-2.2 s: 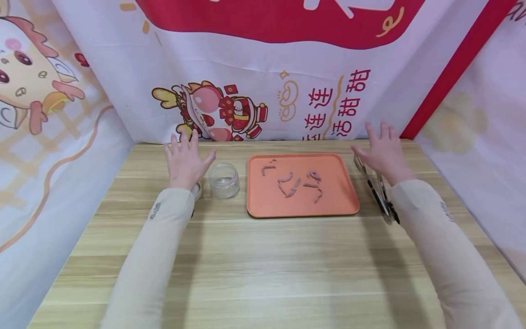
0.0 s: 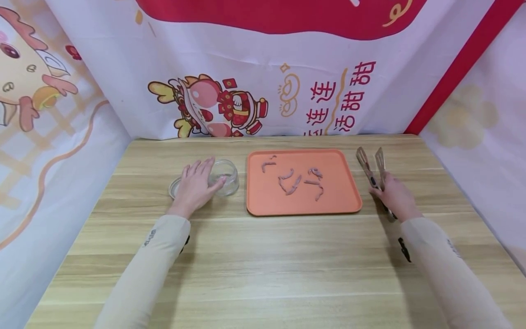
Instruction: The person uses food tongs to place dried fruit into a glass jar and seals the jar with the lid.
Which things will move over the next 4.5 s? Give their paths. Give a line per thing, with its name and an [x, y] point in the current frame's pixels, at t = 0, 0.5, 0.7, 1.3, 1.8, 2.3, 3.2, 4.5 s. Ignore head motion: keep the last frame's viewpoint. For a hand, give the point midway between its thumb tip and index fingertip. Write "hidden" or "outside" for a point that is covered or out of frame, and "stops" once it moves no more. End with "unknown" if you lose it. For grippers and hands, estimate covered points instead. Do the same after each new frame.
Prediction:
metal food tongs: [379, 185] [380, 184] [382, 184] [386, 179] [385, 173] [375, 171] [361, 181] [360, 188]
right hand: [371, 184] [378, 186] [381, 186] [379, 177] [373, 168] [362, 168] [351, 182] [350, 190]

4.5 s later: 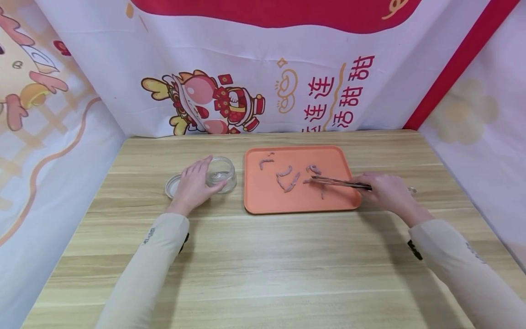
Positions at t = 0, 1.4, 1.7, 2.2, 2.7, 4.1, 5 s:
metal food tongs: [359, 186] [359, 185] [359, 185] [359, 179] [353, 167] [279, 156] [260, 160]
long dried fruit strip: [317, 183] [316, 182] [317, 182] [315, 172] [306, 159] [235, 158] [223, 167]
right hand: [349, 187] [351, 188] [351, 186] [351, 180] [342, 169] [272, 158] [254, 161]

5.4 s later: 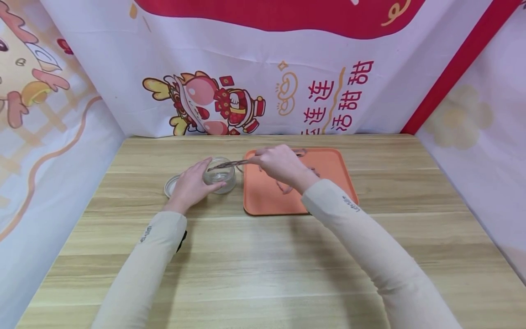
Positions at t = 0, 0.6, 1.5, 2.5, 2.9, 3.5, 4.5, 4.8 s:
metal food tongs: [256, 160] [251, 163] [256, 162] [316, 158] [340, 166] [355, 178] [356, 184] [356, 184]
right hand: [249, 162] [240, 166] [247, 163] [305, 161] [329, 168] [343, 179] [347, 184] [347, 184]

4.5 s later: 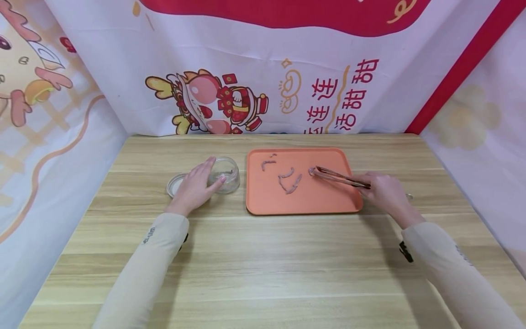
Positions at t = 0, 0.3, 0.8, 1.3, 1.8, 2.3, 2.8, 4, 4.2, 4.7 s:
metal food tongs: [360, 184] [360, 184] [360, 183] [362, 178] [356, 170] [334, 159] [306, 155] [272, 166] stops
curled dried fruit strip: [316, 171] [316, 171] [316, 170] [317, 164] [310, 155] [284, 147] [258, 149] [229, 168] [228, 168] [226, 179]
right hand: [351, 184] [351, 183] [351, 183] [353, 177] [346, 170] [322, 159] [296, 158] [262, 169] stops

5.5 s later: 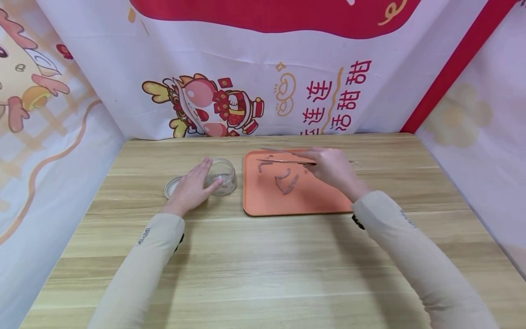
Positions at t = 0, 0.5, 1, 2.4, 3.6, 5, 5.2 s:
metal food tongs: [307, 157] [336, 163] [346, 170] [350, 175] [356, 179] [338, 160] [328, 158]
small dried fruit piece: [307, 170] [307, 170] [307, 170] [307, 170] [314, 170] [292, 149] [282, 148]
right hand: [296, 161] [324, 165] [336, 171] [340, 175] [346, 180] [326, 159] [316, 157]

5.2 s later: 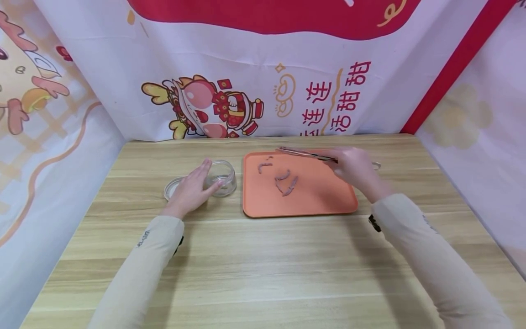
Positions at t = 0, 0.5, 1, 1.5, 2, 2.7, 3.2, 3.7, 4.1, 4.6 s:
metal food tongs: [328, 159] [301, 155] [278, 161] [268, 169] [265, 169] [288, 163] [310, 169] [328, 175] [337, 180] [336, 185]
small dried fruit piece: [281, 149] [254, 148] [231, 159] [223, 169] [222, 182] hidden hidden hidden hidden hidden
right hand: [315, 158] [290, 156] [268, 164] [259, 172] [257, 173] [278, 165] [301, 172] [317, 176] [324, 181] [324, 187]

